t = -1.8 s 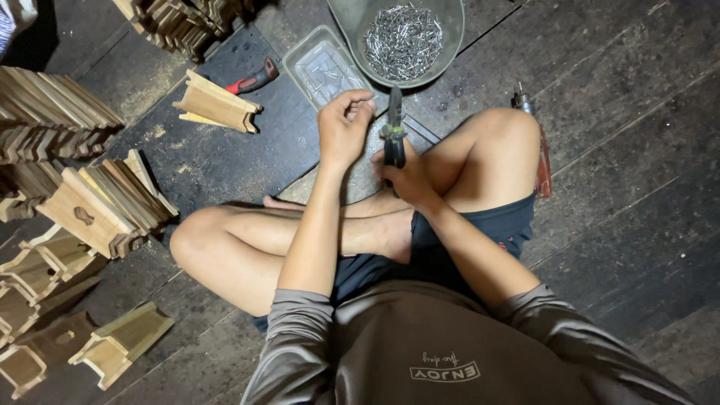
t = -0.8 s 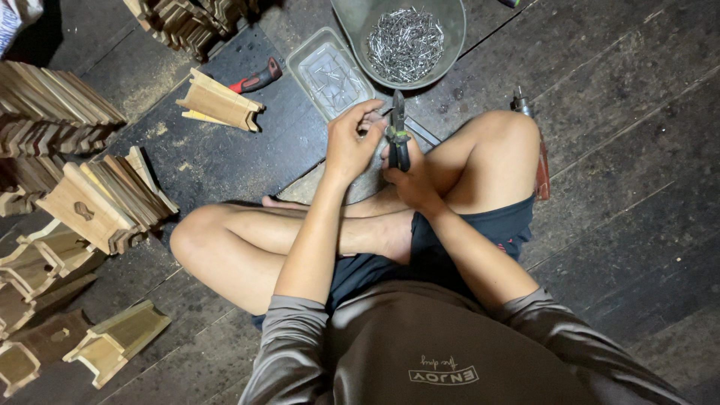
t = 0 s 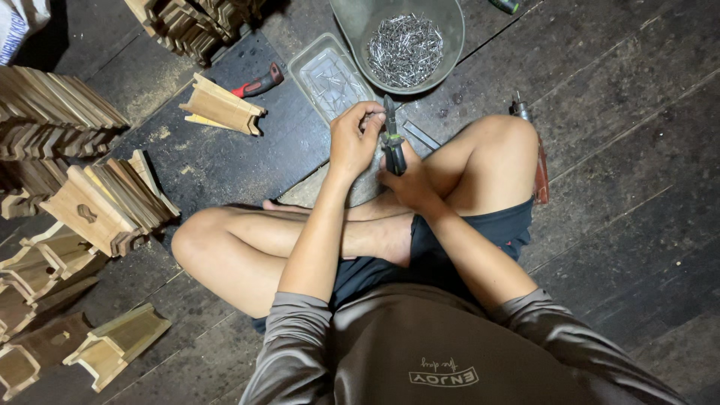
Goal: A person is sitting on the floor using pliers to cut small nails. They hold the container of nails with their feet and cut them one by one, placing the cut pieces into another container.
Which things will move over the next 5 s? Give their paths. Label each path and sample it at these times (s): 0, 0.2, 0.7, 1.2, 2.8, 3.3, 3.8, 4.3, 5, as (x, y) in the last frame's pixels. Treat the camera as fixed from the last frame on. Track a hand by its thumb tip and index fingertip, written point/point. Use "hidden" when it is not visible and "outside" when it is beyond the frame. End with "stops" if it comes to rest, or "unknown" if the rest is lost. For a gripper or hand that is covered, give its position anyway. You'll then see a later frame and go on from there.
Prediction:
black and green pliers: (393, 142) (393, 141) (400, 138) (410, 135) (390, 143) (383, 141) (386, 159) (378, 157) (371, 145)
small bunch of nails: (380, 114) (381, 113) (339, 92) hidden hidden hidden hidden hidden hidden
left hand: (381, 113)/(383, 109) (380, 113)/(383, 109) (350, 91)/(351, 83) (388, 156)/(392, 145) (554, 353)/(582, 328) (468, 100)/(472, 81) (410, 72)/(412, 67) (401, 67)/(404, 65) (392, 60)/(390, 63)
right hand: (379, 173)/(382, 153) (375, 171)/(382, 149) (379, 167)/(386, 147) (395, 154)/(399, 138) (373, 166)/(380, 147) (386, 159)/(390, 141) (375, 166)/(377, 153) (366, 175)/(369, 159) (367, 168)/(366, 152)

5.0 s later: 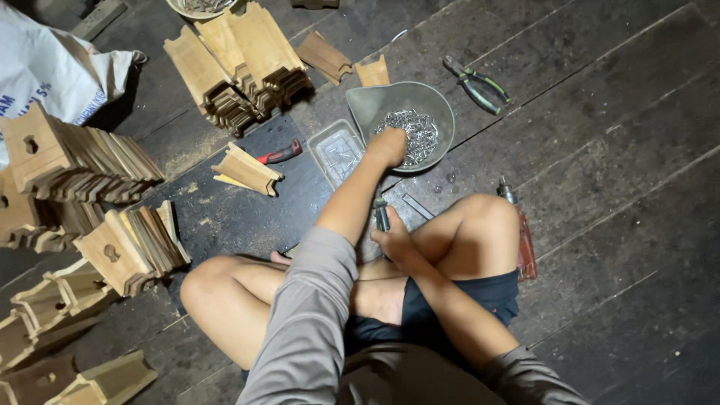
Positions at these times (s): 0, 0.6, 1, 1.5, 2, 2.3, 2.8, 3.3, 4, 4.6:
black and green pliers: (380, 210) (382, 205) (384, 203) (388, 204) (406, 201) (406, 200) (431, 199) (429, 199) (421, 197) (411, 198)
small bunch of nails: hidden (412, 129) (411, 134) (404, 133) (408, 132) (409, 130) (411, 126) (413, 122) (399, 143) (398, 149)
left hand: (402, 143)/(400, 145) (414, 136)/(416, 124) (414, 132)/(413, 130) (403, 124)/(403, 126) (411, 137)/(410, 130) (415, 137)/(414, 130) (415, 143)/(414, 143) (414, 125)/(414, 120) (399, 144)/(394, 137) (397, 150)/(392, 142)
right hand: (375, 231)/(375, 217) (379, 233)/(377, 213) (379, 232)/(378, 212) (381, 230)/(380, 211) (391, 224)/(394, 204) (389, 223)/(395, 203) (407, 211)/(422, 198) (406, 211)/(417, 196) (399, 216)/(412, 197) (394, 224)/(397, 203)

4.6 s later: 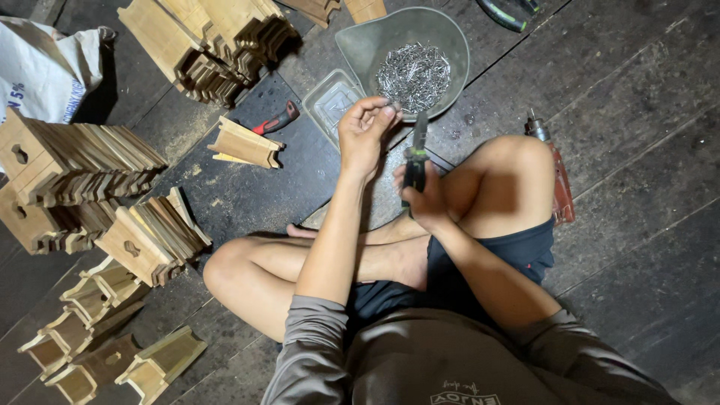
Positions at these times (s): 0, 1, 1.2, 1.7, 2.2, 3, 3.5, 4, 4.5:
black and green pliers: (416, 159) (409, 161) (405, 167) (411, 164) (403, 169) (409, 166) (391, 171) (398, 166) (400, 171)
small bunch of nails: (393, 106) (398, 127) (396, 124) (404, 132) (396, 131) (358, 124) (367, 133) (380, 133) (390, 137)
left hand: (391, 107)/(385, 99) (396, 126)/(389, 123) (393, 125)/(386, 122) (401, 132)/(396, 129) (395, 133)/(392, 128) (364, 126)/(364, 119) (369, 142)/(361, 127) (382, 141)/(381, 133) (391, 140)/(393, 142)
right hand: (400, 190)/(401, 165) (400, 196)/(404, 174) (395, 199)/(397, 176) (396, 196)/(399, 185) (384, 196)/(394, 186) (389, 193)/(394, 184) (390, 202)/(392, 150) (393, 198)/(394, 150) (384, 203)/(387, 193)

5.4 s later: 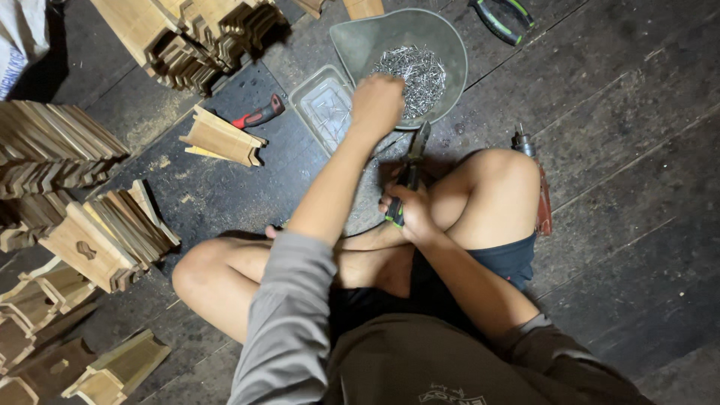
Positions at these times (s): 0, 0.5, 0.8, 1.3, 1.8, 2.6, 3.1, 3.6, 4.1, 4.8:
black and green pliers: (409, 169) (419, 166) (418, 169) (417, 168) (417, 167) (404, 167) (401, 167) (399, 168) (393, 165) (391, 165)
small bunch of nails: hidden hidden (394, 74) (397, 72) (400, 69) (394, 125) (391, 130) (389, 134) (382, 138) (380, 132)
left hand: (397, 104)/(398, 95) (394, 86)/(399, 90) (398, 81)/(399, 66) (396, 73)/(402, 65) (401, 72)/(403, 64) (393, 134)/(395, 118) (390, 140)/(392, 126) (389, 146)/(393, 134) (379, 141)/(386, 136) (376, 133)/(385, 133)
right hand: (388, 187)/(394, 177) (394, 184)/(402, 176) (394, 187)/(402, 176) (393, 187)/(401, 175) (392, 187)/(400, 174) (390, 199)/(392, 167) (392, 201)/(389, 168) (393, 204)/(386, 174) (387, 200)/(383, 182) (382, 199)/(380, 183)

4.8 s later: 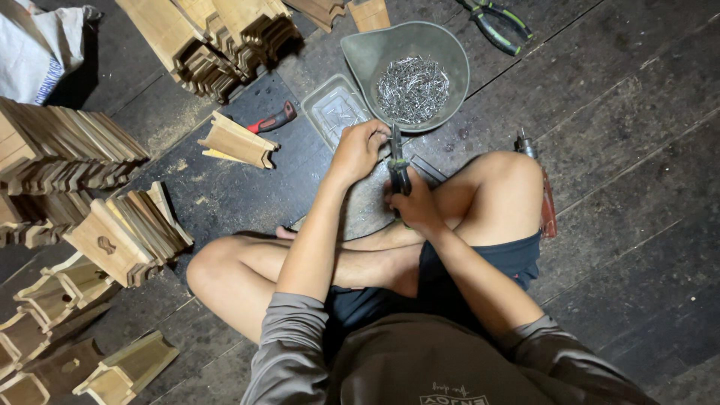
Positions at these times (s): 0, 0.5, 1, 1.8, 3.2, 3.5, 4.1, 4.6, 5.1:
small bunch of nails: (388, 134) (361, 133) (343, 126) (395, 125) (370, 139) (343, 122) (395, 133) (397, 134) (402, 137)
left hand: (385, 135)/(392, 135) (364, 135)/(370, 129) (346, 128)/(349, 122) (395, 125)/(385, 119) (371, 134)/(364, 132) (347, 124)/(342, 121) (395, 133)/(387, 127) (393, 132)/(387, 128) (403, 137)/(395, 131)
right hand: (390, 199)/(387, 184) (374, 197)/(382, 181) (384, 191)/(390, 176) (387, 200)/(392, 177) (379, 193)/(387, 178) (385, 190)/(394, 174) (385, 201)/(394, 184) (383, 201)/(392, 186) (388, 203)/(405, 176)

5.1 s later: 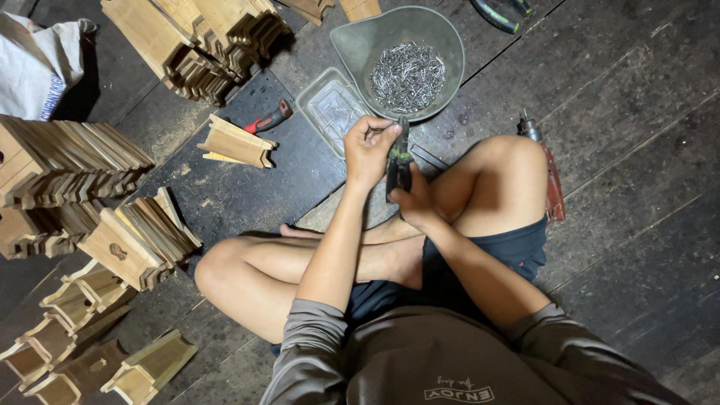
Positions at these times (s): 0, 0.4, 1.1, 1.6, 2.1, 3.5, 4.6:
black and green pliers: (399, 159) (404, 161) (406, 159) (424, 156) (422, 154) (409, 157) (404, 160)
small bunch of nails: (396, 126) (402, 127) (369, 128) (336, 103) hidden hidden hidden
left hand: (397, 126)/(389, 121) (402, 125)/(395, 121) (377, 125)/(366, 121) (342, 108)/(342, 101) (396, 93)/(396, 95) (413, 119)/(406, 110) (401, 123)/(396, 117)
right hand: (388, 194)/(405, 165) (380, 199)/(383, 186) (384, 192)/(389, 175) (396, 180)/(402, 167) (398, 177)/(403, 167) (390, 191)/(396, 171) (390, 195)/(391, 174)

